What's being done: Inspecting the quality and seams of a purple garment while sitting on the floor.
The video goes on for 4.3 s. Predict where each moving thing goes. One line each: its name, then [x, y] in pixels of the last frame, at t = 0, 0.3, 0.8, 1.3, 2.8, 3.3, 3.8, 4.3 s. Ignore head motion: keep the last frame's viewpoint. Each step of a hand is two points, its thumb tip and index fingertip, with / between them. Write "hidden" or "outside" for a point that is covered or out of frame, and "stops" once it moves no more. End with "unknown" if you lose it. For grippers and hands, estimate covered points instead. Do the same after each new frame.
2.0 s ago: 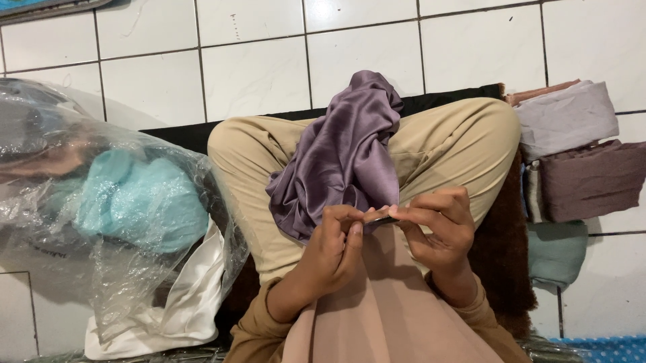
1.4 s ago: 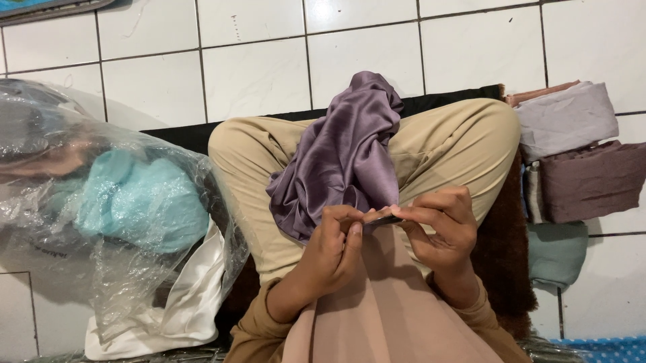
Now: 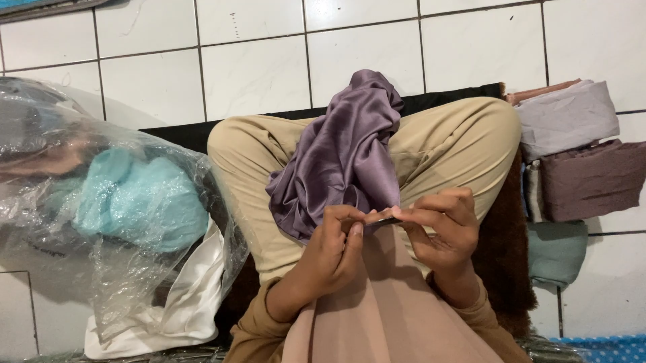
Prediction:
small metal thread snips: [392, 220] [390, 219] [390, 219] [391, 219] [428, 229] [441, 205] [403, 213] [401, 213]
left hand: [358, 226]/[364, 214] [361, 224]/[367, 213] [362, 222]/[369, 211] [358, 224]/[365, 213] [378, 216]/[380, 207] [360, 211]/[346, 217] [359, 210]/[342, 207] [360, 211]/[344, 207]
right hand: [394, 211]/[394, 216] [391, 212]/[392, 214] [389, 208]/[393, 215] [392, 212]/[394, 216] [391, 205]/[391, 218] [398, 206]/[412, 187] [399, 213]/[402, 201] [400, 210]/[402, 204]

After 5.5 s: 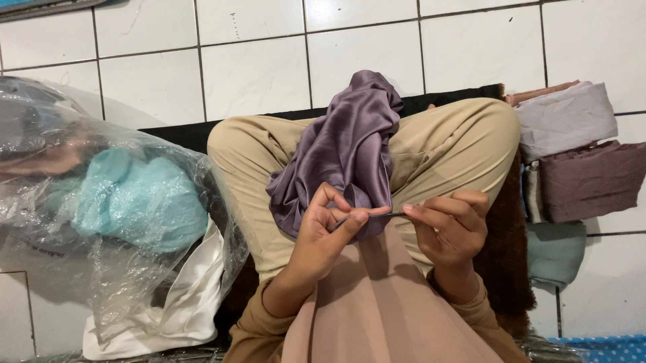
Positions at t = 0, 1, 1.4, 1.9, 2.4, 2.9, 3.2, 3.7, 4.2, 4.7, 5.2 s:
small metal thread snips: [401, 213] [401, 214] [398, 214] [398, 215] [398, 215] [398, 217] [396, 217] [395, 215] [395, 216] [395, 215] [422, 226]
right hand: [401, 204]/[403, 208] [400, 207]/[402, 207] [399, 208]/[399, 208] [401, 204]/[399, 209] [407, 202]/[398, 209] [400, 206]/[398, 210] [397, 209]/[398, 211] [396, 206]/[396, 209] [396, 205]/[395, 209] [396, 206]/[396, 210] [393, 213]/[386, 200]

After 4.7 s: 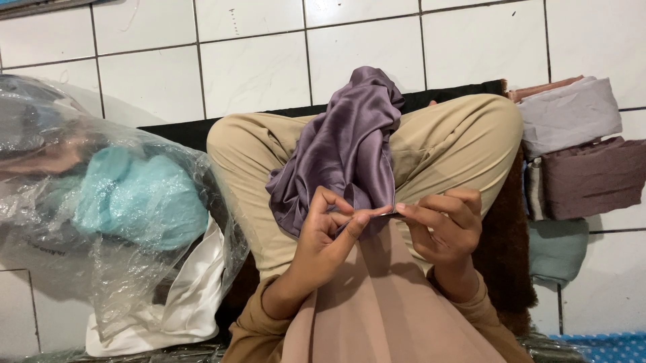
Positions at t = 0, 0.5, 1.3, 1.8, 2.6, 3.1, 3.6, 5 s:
small metal thread snips: [396, 214] [423, 225] [421, 216] [467, 231] [402, 224] stops
left hand: [363, 216]/[348, 209] [363, 217]/[348, 209] [354, 207]/[356, 207] [334, 208]/[336, 215] [342, 216]/[343, 218] [345, 217]/[347, 219] [347, 214]/[348, 216] [350, 219]/[345, 216]
right hand: [397, 205]/[397, 209] [394, 212]/[387, 198] [389, 212]/[398, 223] [426, 214]/[439, 230] [398, 228]/[401, 213] [405, 219]/[404, 215] [413, 215]/[404, 218] [403, 219]/[402, 211]

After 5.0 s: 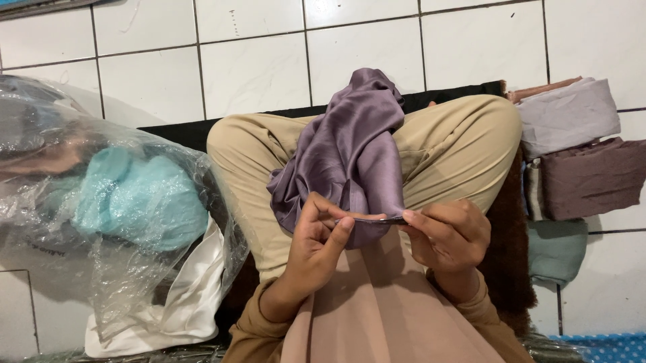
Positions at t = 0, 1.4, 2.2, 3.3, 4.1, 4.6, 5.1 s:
left hand: [349, 220]/[343, 216] [358, 224]/[352, 220] [356, 215]/[348, 206] [357, 215]/[347, 200] unknown

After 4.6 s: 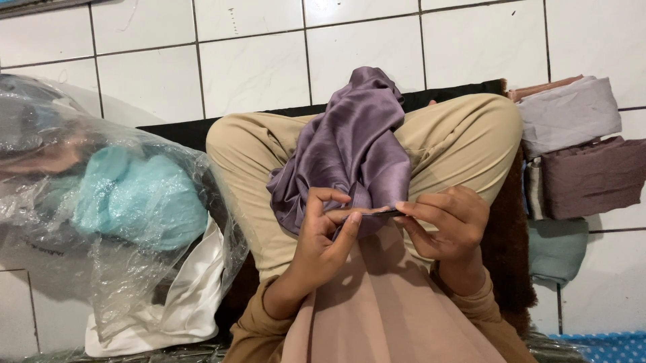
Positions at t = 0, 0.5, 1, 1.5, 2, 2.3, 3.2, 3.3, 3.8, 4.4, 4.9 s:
small metal thread snips: [393, 213] [392, 213] [392, 211] [392, 212] [393, 213] [393, 213] [410, 210] [411, 210] [426, 203] [398, 213] [396, 211]
right hand: [396, 211]/[396, 203] [397, 208]/[397, 204] [397, 209]/[397, 203] [397, 207]/[399, 204] [398, 208]/[397, 203] [396, 208]/[397, 206] [386, 212]/[387, 216] [387, 210]/[390, 217] [393, 205]/[400, 194] [402, 207]/[404, 203] [401, 201]/[400, 205]

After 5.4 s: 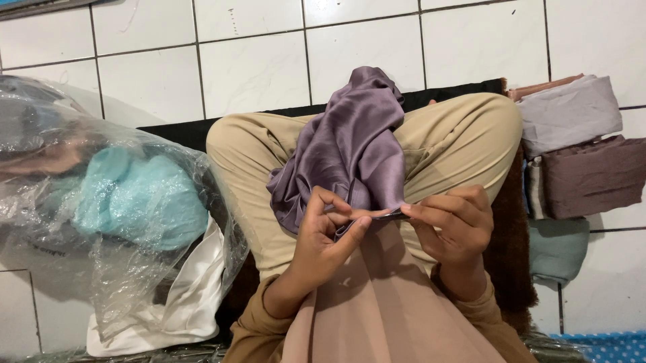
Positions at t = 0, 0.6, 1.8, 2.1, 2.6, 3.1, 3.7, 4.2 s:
left hand: [366, 224]/[345, 210] [368, 225]/[347, 212] [369, 224]/[351, 211] [370, 224]/[353, 212] [370, 222]/[352, 210] [364, 223]/[350, 212] [365, 222]/[352, 212] [366, 223]/[370, 210]

